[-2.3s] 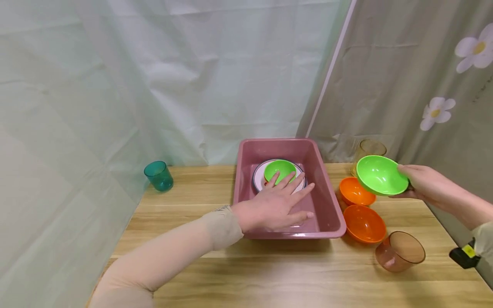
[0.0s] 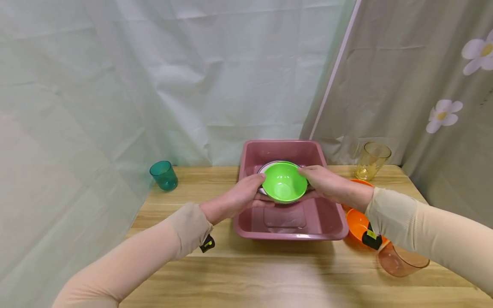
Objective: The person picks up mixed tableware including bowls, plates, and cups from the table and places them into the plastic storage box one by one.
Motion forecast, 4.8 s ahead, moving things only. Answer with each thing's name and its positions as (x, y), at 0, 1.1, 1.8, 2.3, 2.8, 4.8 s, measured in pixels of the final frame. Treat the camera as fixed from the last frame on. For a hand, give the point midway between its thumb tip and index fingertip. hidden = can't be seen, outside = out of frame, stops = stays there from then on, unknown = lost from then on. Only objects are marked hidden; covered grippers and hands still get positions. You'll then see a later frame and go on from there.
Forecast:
green plastic bowl: (284, 183) (277, 168) (277, 161) (282, 163) (282, 165) (283, 172)
left hand: (261, 178) (254, 164) (257, 157) (261, 158) (265, 164) (261, 171)
right hand: (286, 173) (293, 176) (297, 191) (298, 198) (300, 201) (302, 203)

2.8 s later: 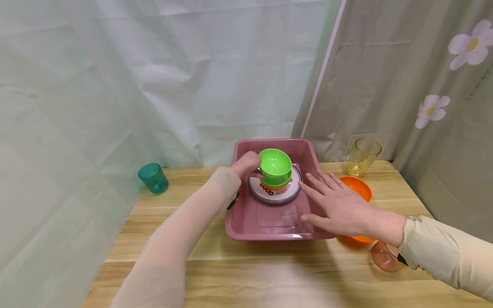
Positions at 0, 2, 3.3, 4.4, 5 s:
left hand: (257, 163) (253, 171) (257, 199) (291, 221) (332, 244)
right hand: (292, 200) (295, 203) (301, 200) (334, 171) (366, 168)

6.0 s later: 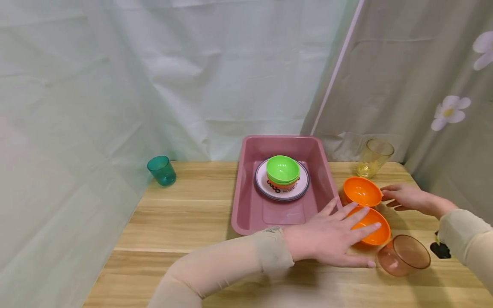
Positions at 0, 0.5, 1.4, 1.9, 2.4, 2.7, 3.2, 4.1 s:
orange plastic bowl: (362, 192) (362, 192) (367, 193) (369, 193) (375, 192) (379, 190) (378, 180) (336, 176)
left hand: (371, 246) (375, 251) (373, 254) (373, 253) (366, 246) (356, 236) (326, 213) (270, 190)

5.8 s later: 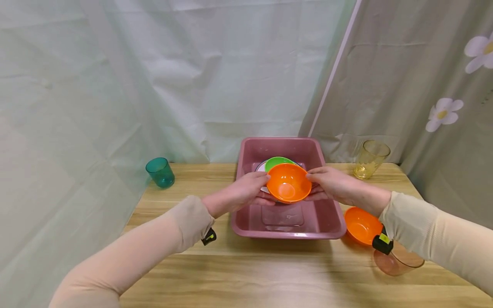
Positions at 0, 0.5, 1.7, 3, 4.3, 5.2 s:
orange plastic bowl: (289, 183) (289, 185) (275, 169) (277, 160) (281, 169) (282, 168)
left hand: (266, 178) (264, 178) (251, 164) (256, 156) (257, 170) (270, 164)
right hand: (295, 178) (296, 180) (296, 192) unknown

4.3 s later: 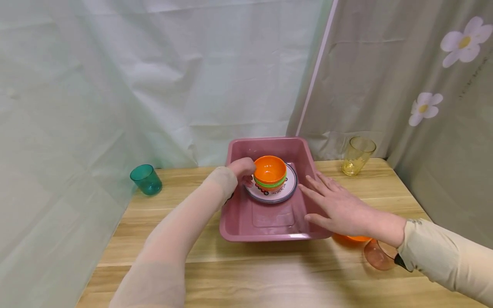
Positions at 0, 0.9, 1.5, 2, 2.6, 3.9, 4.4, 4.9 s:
orange plastic bowl: (354, 238) (354, 238) (354, 238) (354, 238) (354, 238) (354, 238) (355, 229) (354, 227)
left hand: (245, 172) (258, 166) (254, 198) (254, 210) (294, 235) unknown
right hand: (294, 202) (298, 201) (304, 195) (307, 197) (336, 184) (355, 212) stops

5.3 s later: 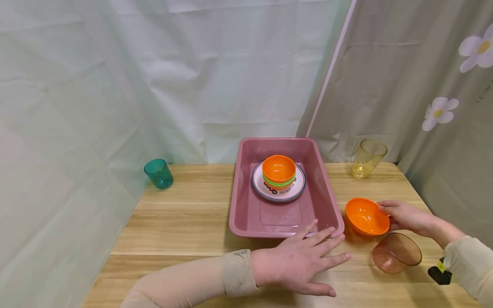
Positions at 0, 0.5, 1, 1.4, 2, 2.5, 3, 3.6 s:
orange plastic bowl: (367, 217) (373, 211) (378, 202) (377, 194) (358, 189) (342, 187) (321, 189) (293, 187)
right hand: (371, 209) (376, 204) (381, 194) (381, 186) (363, 182) (346, 179) (325, 180) (300, 181)

